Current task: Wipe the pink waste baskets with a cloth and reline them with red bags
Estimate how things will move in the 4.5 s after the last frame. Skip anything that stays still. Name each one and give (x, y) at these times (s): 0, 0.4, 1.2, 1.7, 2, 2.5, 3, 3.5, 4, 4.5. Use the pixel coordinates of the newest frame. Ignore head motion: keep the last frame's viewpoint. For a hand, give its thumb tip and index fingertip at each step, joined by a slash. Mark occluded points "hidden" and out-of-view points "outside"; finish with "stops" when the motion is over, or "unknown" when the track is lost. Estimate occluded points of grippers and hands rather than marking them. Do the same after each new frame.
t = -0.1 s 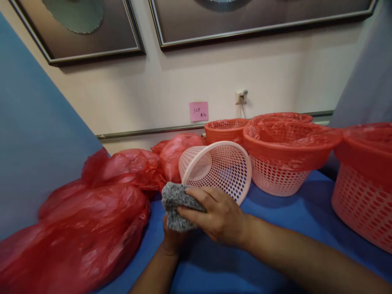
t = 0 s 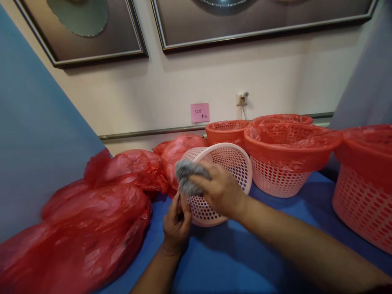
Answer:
pale pink perforated waste basket: hidden (207, 182) (209, 179) (211, 178) (212, 177) (213, 175) (215, 172) stops
grey cleaning cloth: (190, 176) (241, 163) (205, 224) (209, 227) (224, 204) (215, 219) (223, 207) (229, 198) (226, 201) (217, 209)
right hand: (205, 187)/(191, 176) (244, 170)/(246, 159) (217, 235)/(206, 217) (216, 226)/(208, 215) (232, 208)/(224, 202) (219, 226)/(209, 208) (230, 213)/(220, 201) (236, 204)/(228, 196) (235, 207)/(225, 197) (227, 214)/(218, 203)

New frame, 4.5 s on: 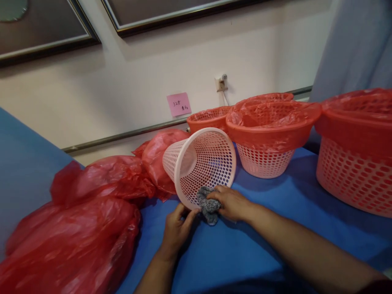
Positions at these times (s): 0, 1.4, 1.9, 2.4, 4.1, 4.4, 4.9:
grey cleaning cloth: (208, 205) (219, 195) (215, 199) (207, 207) (220, 189) (208, 206) (213, 203)
left hand: (196, 209)/(195, 211) (183, 203)/(185, 211) (185, 204)/(186, 211) (197, 208)/(198, 215) (192, 206)/(192, 210) (201, 210)/(201, 216) (204, 212)/(204, 218)
right hand: (219, 208)/(208, 199) (228, 198)/(219, 192) (224, 201)/(215, 195) (217, 210)/(207, 201) (229, 196)/(220, 188) (216, 212)/(206, 200) (221, 206)/(211, 197)

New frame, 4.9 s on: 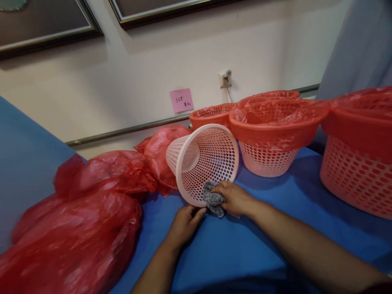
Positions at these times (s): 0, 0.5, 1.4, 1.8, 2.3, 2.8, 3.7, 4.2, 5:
grey cleaning cloth: (214, 199) (224, 183) (222, 186) (210, 202) (218, 191) (225, 184) (221, 188) (218, 190) (221, 187)
left hand: (205, 209)/(204, 214) (191, 200)/(190, 207) (192, 202)/(193, 208) (196, 202)/(194, 211) (206, 208)/(206, 209) (183, 197)/(184, 202) (192, 199)/(191, 206) (182, 197)/(182, 204) (183, 198)/(183, 202)
right hand: (222, 203)/(211, 193) (231, 188)/(223, 179) (229, 193)/(221, 185) (217, 206)/(209, 197) (226, 197)/(217, 189) (232, 188)/(224, 181) unknown

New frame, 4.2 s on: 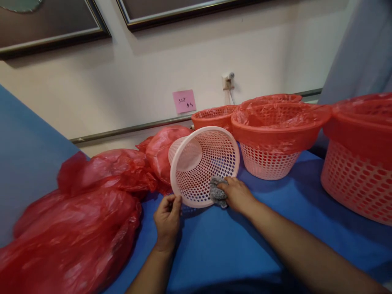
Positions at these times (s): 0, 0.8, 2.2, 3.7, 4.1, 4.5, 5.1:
grey cleaning cloth: (218, 191) (220, 188) (219, 191) hidden (213, 198) (222, 187) (225, 181)
left hand: (182, 197)/(182, 203) (183, 197)/(183, 201) (189, 197)/(189, 204) (186, 197)/(188, 207) (195, 201)/(194, 206) (197, 201)/(196, 203) (186, 197)/(186, 202)

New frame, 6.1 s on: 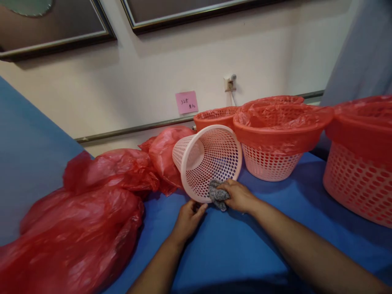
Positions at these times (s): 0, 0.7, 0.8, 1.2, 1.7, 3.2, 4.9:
grey cleaning cloth: (218, 194) (226, 183) (223, 187) (213, 200) (224, 188) (224, 183) (179, 177)
left hand: (206, 204)/(206, 202) (181, 195)/(183, 202) (194, 198)/(193, 201) (200, 201)/(199, 208) (196, 199)/(196, 199) (192, 198)/(193, 201) unknown
right hand: (225, 200)/(216, 190) (233, 188)/(225, 181) (232, 192)/(223, 183) (223, 206)/(211, 196) (232, 194)/(223, 184) (231, 188)/(223, 179) (193, 188)/(177, 172)

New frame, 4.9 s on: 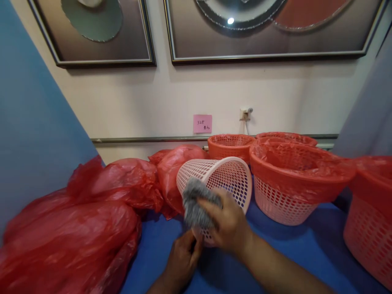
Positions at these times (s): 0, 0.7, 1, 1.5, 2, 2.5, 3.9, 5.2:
pale pink perforated waste basket: hidden (211, 197) (214, 194) (216, 197) (214, 192) (208, 173) (223, 189) (223, 189)
grey cleaning cloth: (199, 204) (240, 220) (202, 248) (230, 210) (258, 229) (261, 231) (259, 252) (259, 252)
red plastic bag: (121, 181) (121, 181) (121, 181) (121, 181) (121, 181) (121, 181) (121, 181) (130, 192)
right hand: (211, 220)/(199, 199) (245, 227)/(242, 217) (209, 261)/(200, 236) (230, 212)/(229, 199) (264, 234)/(255, 224) (257, 222)/(255, 211) (256, 231)/(253, 231) (250, 253)/(240, 248)

